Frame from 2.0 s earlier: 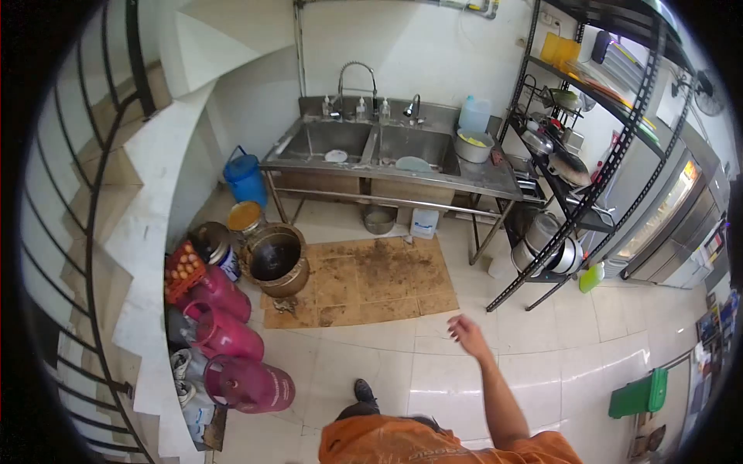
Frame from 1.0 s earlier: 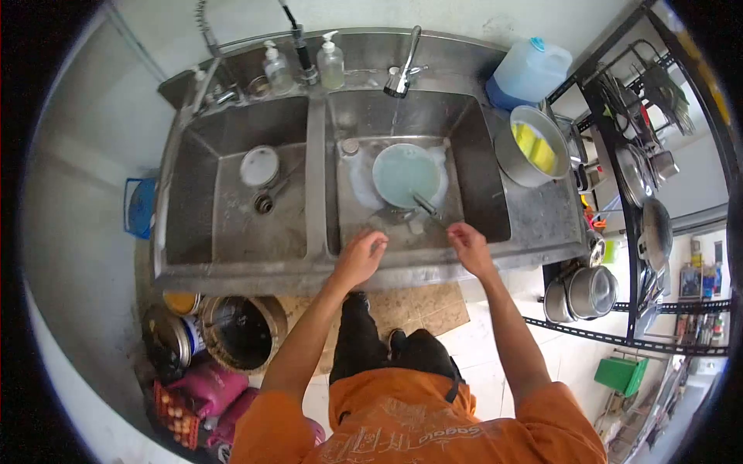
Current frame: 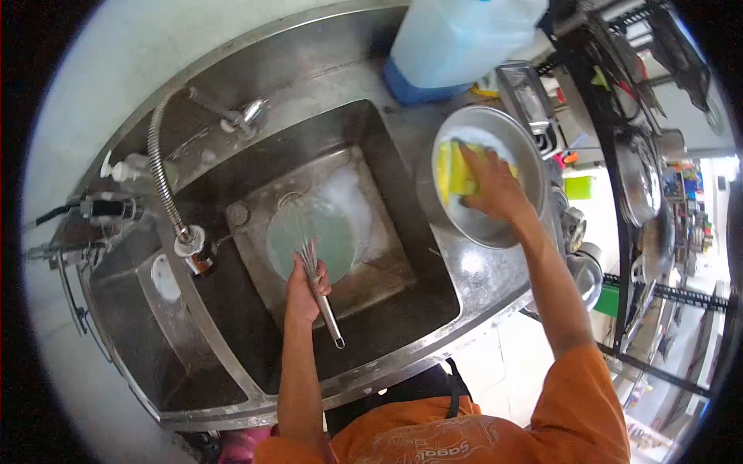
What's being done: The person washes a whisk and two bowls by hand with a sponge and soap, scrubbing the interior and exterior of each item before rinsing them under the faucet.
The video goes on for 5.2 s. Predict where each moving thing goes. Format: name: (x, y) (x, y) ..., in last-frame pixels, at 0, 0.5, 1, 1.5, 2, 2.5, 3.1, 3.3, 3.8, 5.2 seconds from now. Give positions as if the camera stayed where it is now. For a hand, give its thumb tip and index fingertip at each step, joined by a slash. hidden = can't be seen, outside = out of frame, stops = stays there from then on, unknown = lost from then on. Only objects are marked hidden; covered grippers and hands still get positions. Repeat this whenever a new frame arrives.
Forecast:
metal wire whisk: (309, 258) (293, 274) (271, 301) (272, 284) (264, 259) (276, 263) (274, 275) (278, 276) (282, 279) (294, 290)
yellow sponge: (464, 171) (348, 224) (253, 251) (285, 239) (275, 289) (295, 293) (313, 278) (307, 251) (312, 258) (312, 297)
left hand: (292, 254)/(319, 261) (276, 262)/(302, 259) (259, 289)/(282, 291) (271, 294)/(259, 278) (275, 291)/(257, 268) (280, 296)/(267, 270) (278, 301)/(264, 274) (284, 303)/(266, 277) (288, 307)/(264, 278) (291, 314)/(272, 283)
right hand: (475, 186)/(473, 147) (337, 219)/(334, 201) (254, 252)/(250, 243) (269, 228)/(265, 219) (275, 281)/(264, 271) (293, 284)/(276, 276) (295, 266)/(295, 258) (297, 237)/(298, 223) (294, 247)/(296, 230) (297, 276)/(308, 252)

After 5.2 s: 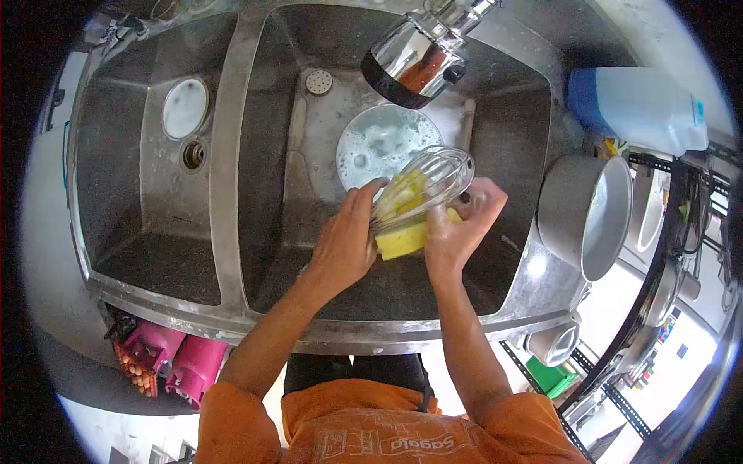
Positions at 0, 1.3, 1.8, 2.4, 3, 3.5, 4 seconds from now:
metal wire whisk: (395, 204) (363, 210) (379, 214) (392, 210) (382, 206) (387, 181) (387, 182)
yellow sponge: (405, 223) (433, 264) (414, 289) (428, 293) (428, 275) (415, 286) (418, 282)
left hand: (370, 231)/(377, 179) (347, 230)/(342, 212) (353, 232)/(353, 195) (358, 217)/(363, 180) (356, 227)/(353, 196) (360, 210)/(356, 176) (363, 208)/(359, 182)
right hand: (432, 193)/(468, 176) (413, 229)/(413, 216) (383, 255)/(383, 252) (391, 251)/(400, 254) (427, 225)/(424, 221) (386, 239)/(389, 205) (409, 218)/(403, 184)

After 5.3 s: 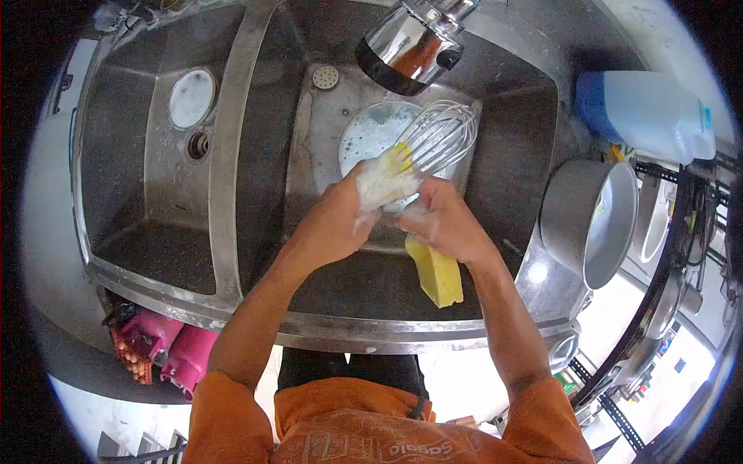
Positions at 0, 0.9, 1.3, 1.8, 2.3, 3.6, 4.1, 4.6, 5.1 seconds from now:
metal wire whisk: (406, 162) (402, 188) (386, 188) (418, 169) (417, 171) (399, 157) (401, 158) (369, 160) (430, 153)
yellow sponge: (432, 261) (432, 282) (471, 282) (441, 290) (442, 292) (465, 245) (437, 229) (627, 224) (599, 232)
left hand: (374, 211)/(378, 169) (360, 219)/(365, 187) (342, 212)/(347, 164) (370, 209)/(372, 164) (372, 223)/(372, 181) (368, 191)/(369, 157) (372, 183)/(368, 163) (355, 186)/(348, 172) (428, 157)/(432, 168)
right hand: (401, 220)/(391, 204) (392, 249)/(392, 237) (457, 218)/(443, 193) (428, 230)/(420, 192) (408, 232)/(406, 204) (460, 172)/(467, 148) (447, 161)/(447, 142) (664, 217)/(663, 201) (613, 236)/(620, 225)

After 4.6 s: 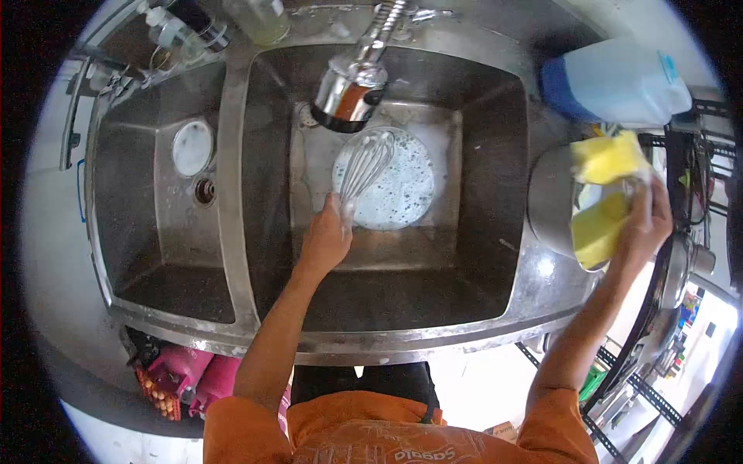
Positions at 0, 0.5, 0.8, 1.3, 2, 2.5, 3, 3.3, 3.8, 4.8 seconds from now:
metal wire whisk: (354, 186) (392, 171) (396, 172) (369, 145) (369, 200) (347, 245) (301, 181) (318, 183) stops
yellow sponge: (604, 197) (589, 213) (599, 214) (373, 216) (383, 123) (406, 182) (455, 198) (595, 223) (574, 218) (632, 220)
round metal bowl: (384, 179) (384, 179) (384, 179) (384, 179) (384, 179) (384, 179) (384, 179) (381, 179) (381, 165) (421, 201)
left hand: (346, 211)/(339, 199) (400, 175)/(408, 184) (383, 154)/(421, 168) (381, 143)/(403, 156) (375, 225)/(362, 207) (370, 240)/(355, 212) (308, 206)/(290, 184) (383, 232)/(381, 225) (396, 222)/(400, 211) (431, 182)/(406, 184)
right hand: (639, 180)/(637, 165) (603, 214)/(608, 201) (602, 222)/(616, 200) (373, 229)/(390, 202) (382, 150)/(398, 121) (416, 177)/(419, 171) (466, 199)/(471, 170) (590, 229)/(613, 192) (577, 207)/(583, 186) (635, 205)/(645, 192)

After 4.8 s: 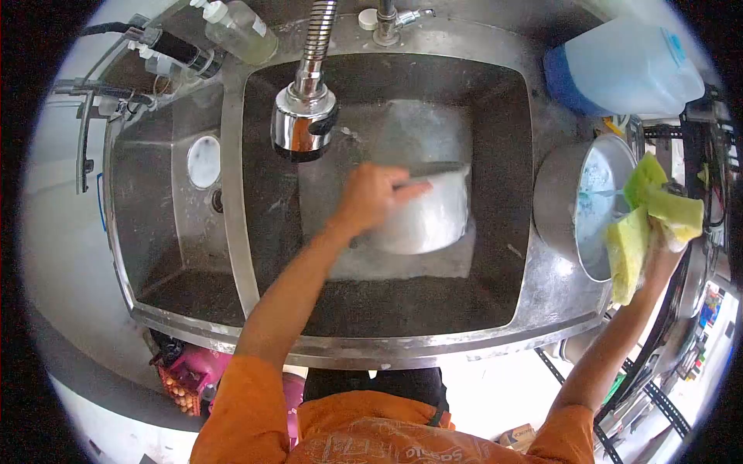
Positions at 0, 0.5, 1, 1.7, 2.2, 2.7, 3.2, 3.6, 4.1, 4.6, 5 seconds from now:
yellow sponge: (644, 226) (397, 220) (391, 220) (392, 186) (423, 216) (407, 238) (425, 247) (390, 241) (403, 220) (439, 166) (426, 208)
round metal bowl: (420, 209) (392, 210) (397, 209) (400, 209) (406, 217) (416, 214) (417, 211) (412, 211) (415, 204) stops
left hand: (423, 192)/(400, 194) (374, 229)/(371, 215) (354, 204)/(348, 182) (357, 202)/(351, 182) (365, 206)/(367, 183) (380, 190)/(386, 169) (380, 189)/(386, 163) (371, 192)/(378, 169) (375, 187)/(377, 164) (384, 186)/(380, 162) (377, 174)/(385, 151)
right hand: (648, 209)/(660, 194) (401, 220)/(411, 190) (406, 201)/(408, 195) (381, 220)/(387, 200) (431, 233)/(426, 217) (413, 247)/(416, 228) (417, 258)/(420, 237) (399, 251)/(388, 233) (403, 226)/(413, 195) (394, 179)/(396, 161) (425, 198)/(414, 184)

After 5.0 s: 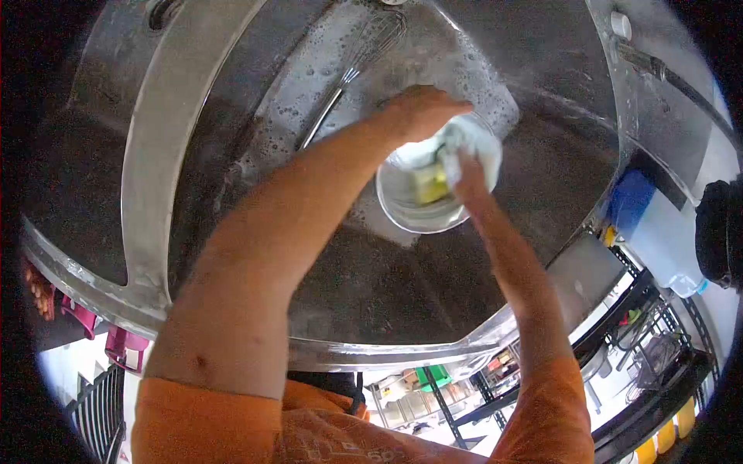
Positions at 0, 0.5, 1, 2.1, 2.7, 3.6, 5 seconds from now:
yellow sponge: (434, 179) (416, 181) (396, 184) (380, 145) (363, 121) (386, 145) (419, 225)
round metal bowl: (438, 172) (438, 172) (429, 182) (431, 155) (435, 163) (426, 175) (440, 174)
left hand: (433, 113)/(469, 100) (437, 115)/(467, 101) (436, 128)/(466, 120) (389, 114)/(381, 98) (396, 140)/(382, 109) (410, 121)/(431, 96) (446, 119)/(458, 94)
right hand: (440, 168)/(439, 144) (376, 156)/(376, 148) (391, 207)/(398, 192) (349, 134)/(373, 119) (338, 125)/(351, 114) (384, 154)/(409, 129) (400, 234)/(410, 212)

